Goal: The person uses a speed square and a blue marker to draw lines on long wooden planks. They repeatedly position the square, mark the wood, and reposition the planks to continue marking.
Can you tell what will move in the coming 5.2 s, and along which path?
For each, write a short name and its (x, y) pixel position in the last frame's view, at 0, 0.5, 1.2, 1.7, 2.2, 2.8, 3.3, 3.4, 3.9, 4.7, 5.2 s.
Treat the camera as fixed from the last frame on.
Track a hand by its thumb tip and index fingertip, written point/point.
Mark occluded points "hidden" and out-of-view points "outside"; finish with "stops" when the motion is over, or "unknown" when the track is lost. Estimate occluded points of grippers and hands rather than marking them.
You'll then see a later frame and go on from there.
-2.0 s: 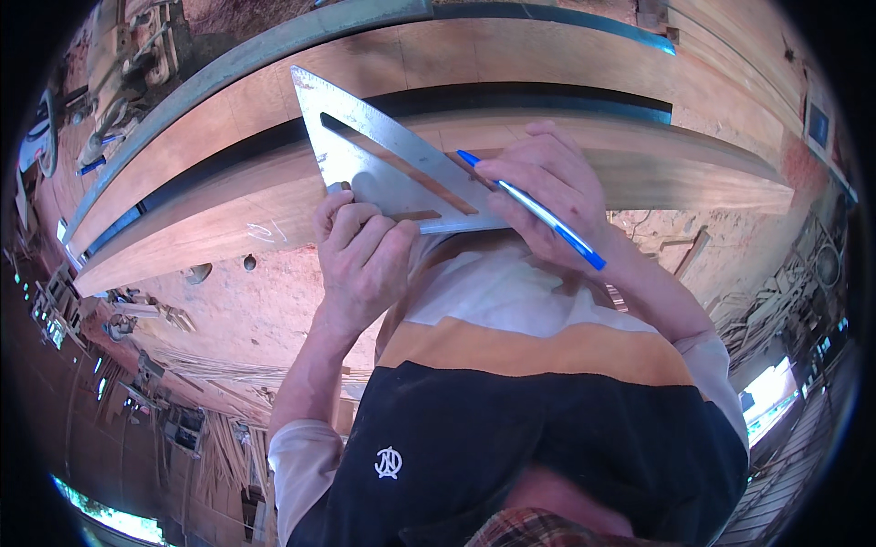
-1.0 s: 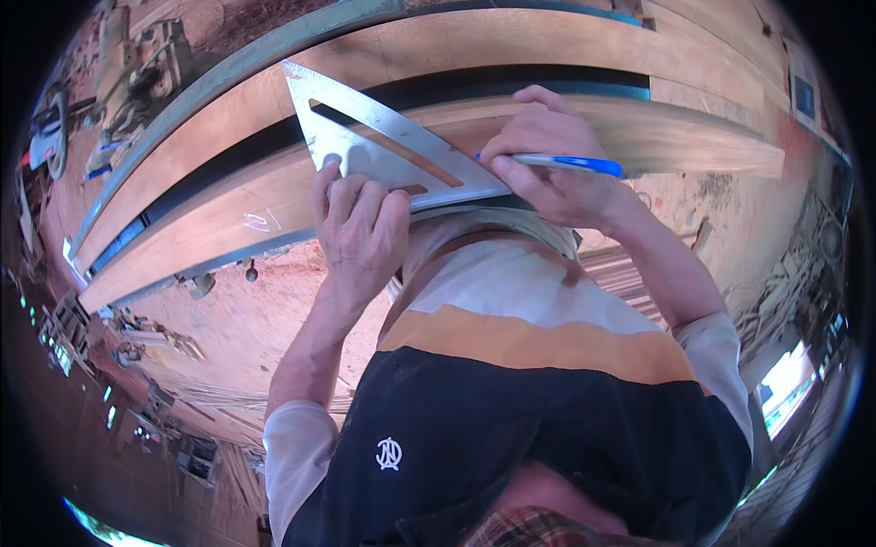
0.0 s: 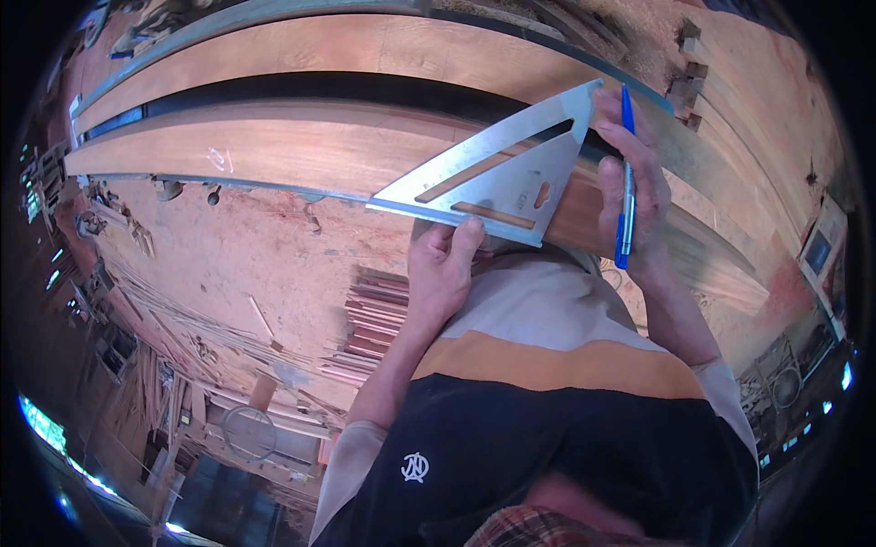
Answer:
metal speed square: (504, 181) (503, 184) (506, 188) (506, 200) (501, 187) (365, 154) (344, 149) (342, 149) (354, 152) (349, 143) (417, 134)
blue pen: (627, 178) (608, 190) (646, 173) (459, 113) (531, 75) (455, 155) (439, 156) (437, 156) (352, 74) (269, 63) (724, 277)
left hand: (469, 220)/(476, 216) (471, 231)/(479, 227) (480, 231)/(483, 228) (487, 222)/(488, 229) (489, 223)/(491, 229) (321, 193)/(340, 198) (312, 196)/(329, 205) (312, 197)/(329, 203) (318, 188)/(339, 197) (330, 166)/(350, 176) (385, 171)/(405, 175)
right hand: (598, 153)/(594, 126) (574, 170)/(569, 153) (588, 152)/(587, 123) (441, 148)/(444, 144) (507, 105)/(503, 105) (431, 158)/(404, 133) (424, 180)/(382, 147) (425, 181)/(382, 148) (321, 102)/(310, 84) (260, 104)/(280, 92) (715, 256)/(706, 230)

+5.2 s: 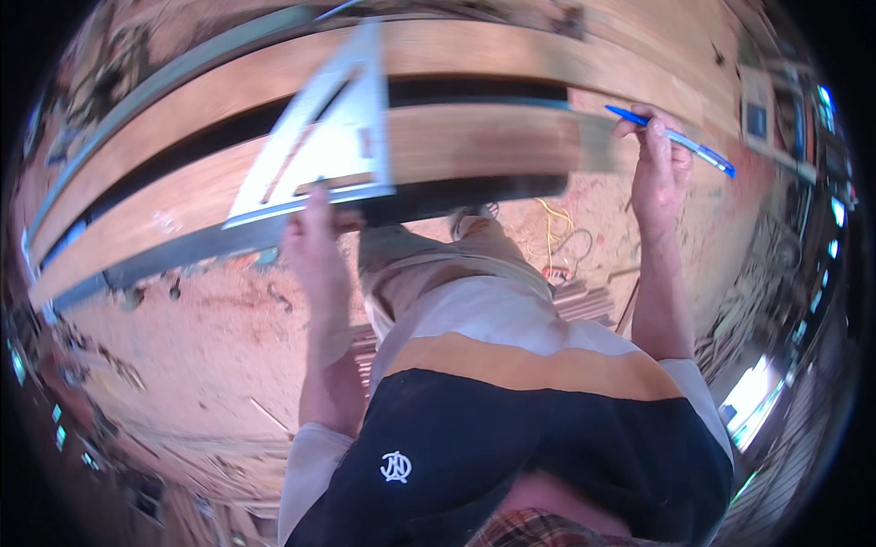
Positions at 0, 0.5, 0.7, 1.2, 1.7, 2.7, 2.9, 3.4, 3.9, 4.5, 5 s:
metal speed square: (333, 144) (527, 122) (560, 121) (605, 158) (648, 163) (677, 164) (677, 164) (677, 163) (665, 167) (666, 171) (654, 192)
blue pen: (673, 138) (698, 278) (713, 268) (713, 192) (710, 159) (719, 162) (719, 163) (718, 162) (720, 132) (686, 119) (731, 115)
left hand: (314, 188)/(336, 189) (511, 145)/(510, 166) (549, 144)/(545, 162) (602, 188)/(601, 196) (654, 193)/(651, 199) (676, 197)/(667, 195) (675, 197)/(667, 195) (674, 197)/(664, 190) (675, 186)/(665, 187) (673, 181)/(664, 186) (667, 217)/(653, 205)
right hand: (655, 124)/(633, 108) (691, 267)/(686, 254) (706, 256)/(702, 242) (700, 180)/(701, 168) (692, 160)/(698, 144) (701, 162)/(708, 151) (702, 163)/(710, 151) (700, 163)/(709, 151) (711, 143)/(703, 134) (689, 137)/(681, 137) (718, 112)/(709, 109)

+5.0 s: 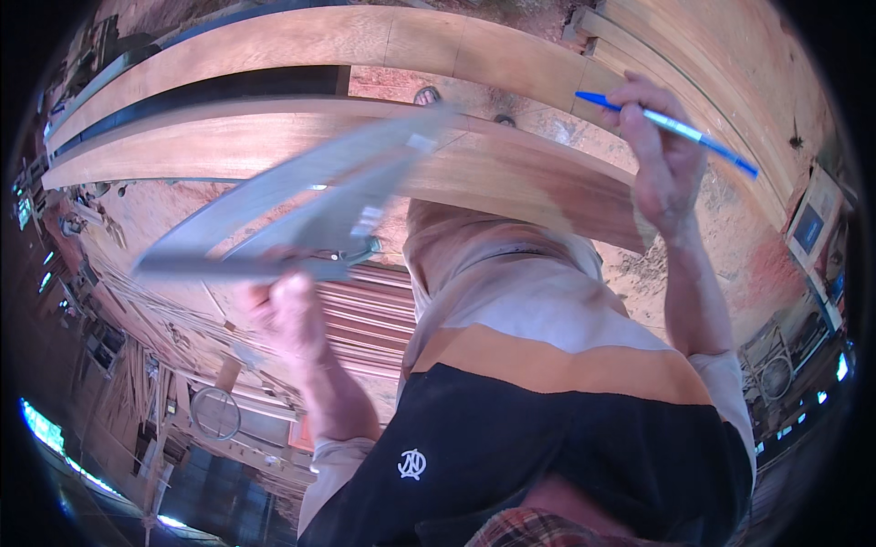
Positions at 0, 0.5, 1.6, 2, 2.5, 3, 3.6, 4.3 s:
metal speed square: (308, 219) (324, 167) (339, 143) (337, 142) (338, 141) (356, 147) (516, 163) (504, 162)
blue pen: (669, 126) (533, 242) (490, 236) (464, 189) (484, 206) (636, 251) (631, 277) (621, 275)
left hand: (306, 259)/(281, 237) (344, 228)/(356, 206) (366, 217)/(373, 195) (367, 211)/(369, 201) (364, 206)/(367, 195) (378, 218)/(390, 202) (523, 243)/(544, 232) (520, 241)/(537, 232)
right hand: (623, 108)/(605, 98) (496, 230)/(486, 209) (466, 236)/(453, 216) (425, 173)/(418, 145) (433, 184)/(431, 170) (611, 226)/(607, 205) (608, 261)/(609, 251) (593, 259)/(602, 252)

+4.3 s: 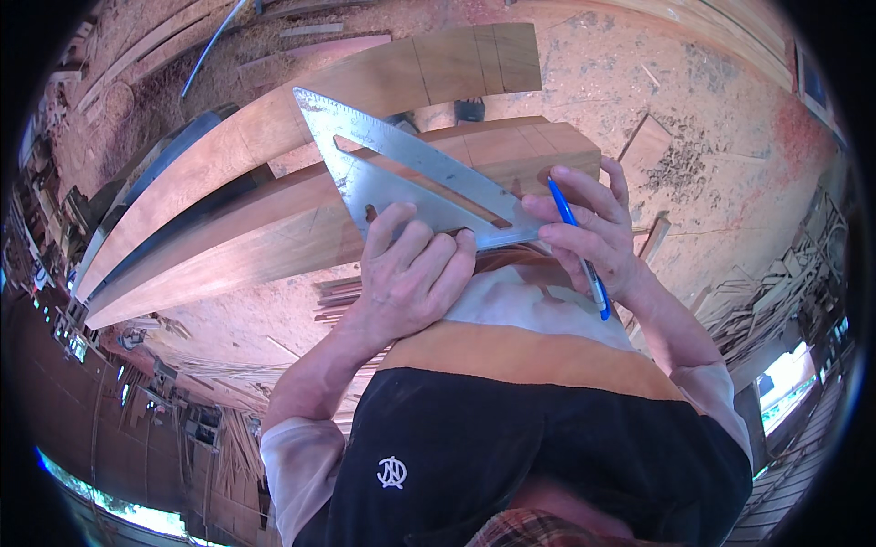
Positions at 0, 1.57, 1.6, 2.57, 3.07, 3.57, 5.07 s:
metal speed square: (404, 187) (404, 167) (404, 167) (251, 260) (168, 281) (235, 249) (157, 203)
blue pen: (580, 246) (575, 212) (591, 222) outside outside hidden hidden
long wooden plank with chalk mark: (219, 267) (219, 267) (219, 267) (219, 267) (219, 267) (219, 267) (144, 293)
left hand: (455, 253)/(464, 240) (438, 231)/(472, 203) (438, 231)/(472, 203) (296, 297)/(288, 314) (210, 336)/(207, 348) (281, 307)/(279, 321) (267, 290)/(251, 280)
right hand: (546, 237)/(543, 233) (532, 208)/(531, 203) (547, 217)/(545, 213) (615, 546)/outside outside unknown

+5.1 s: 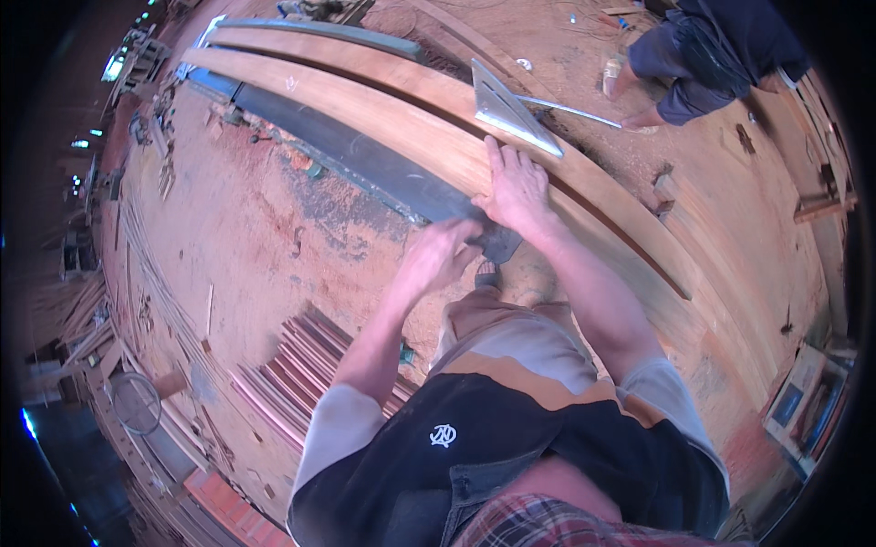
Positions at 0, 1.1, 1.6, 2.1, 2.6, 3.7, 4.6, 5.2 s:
long wooden plank with chalk mark: (349, 107) (611, 332) (674, 365) (695, 392) (722, 426) (755, 374) (749, 351) (730, 347)
left hand: (473, 250)/(474, 231) (507, 284)/(508, 262) (637, 324)/(617, 305) (685, 382)/(674, 368) (729, 429)/(721, 410) (745, 359)/(739, 360) (737, 329)/(743, 319) (735, 335)/(731, 321)
right hand: (478, 200)/(495, 139) (666, 421)/(688, 387) (714, 440)/(729, 412) (733, 443)/(743, 425) (729, 457)/(738, 448) (764, 459)/(774, 444) (756, 374)/(761, 362) (735, 381)/(727, 383)

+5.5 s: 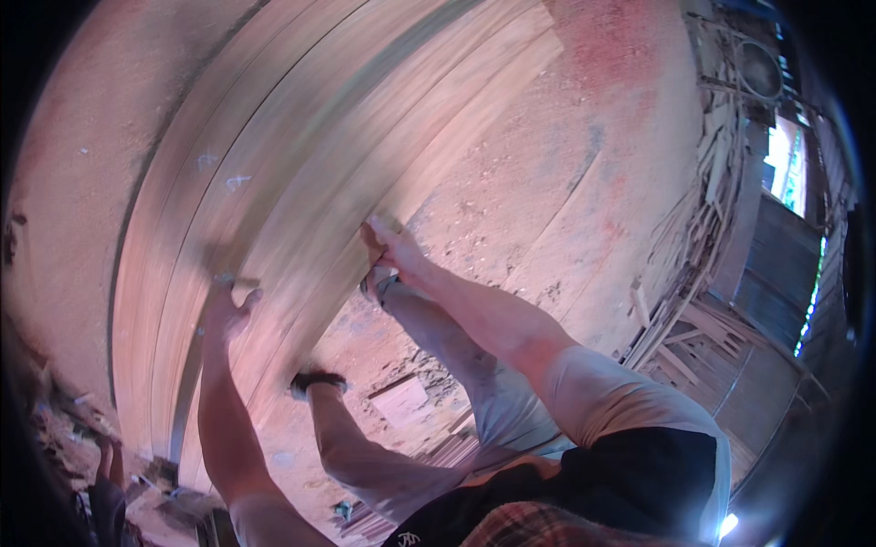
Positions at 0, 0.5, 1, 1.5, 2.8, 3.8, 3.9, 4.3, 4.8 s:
long wooden plank with chalk mark: (308, 212) (238, 307) (238, 307) (238, 307) hidden hidden hidden hidden hidden
left hand: (257, 292)/(239, 273) (412, 411)/(392, 405) (405, 486)/(395, 472) (428, 475)/(431, 465) (376, 527)/(377, 518) outside outside outside outside
right hand: (375, 221)/(373, 220) (485, 269)/(480, 252) (395, 364)/(393, 341) (344, 481)/(329, 463) outside outside outside outside outside

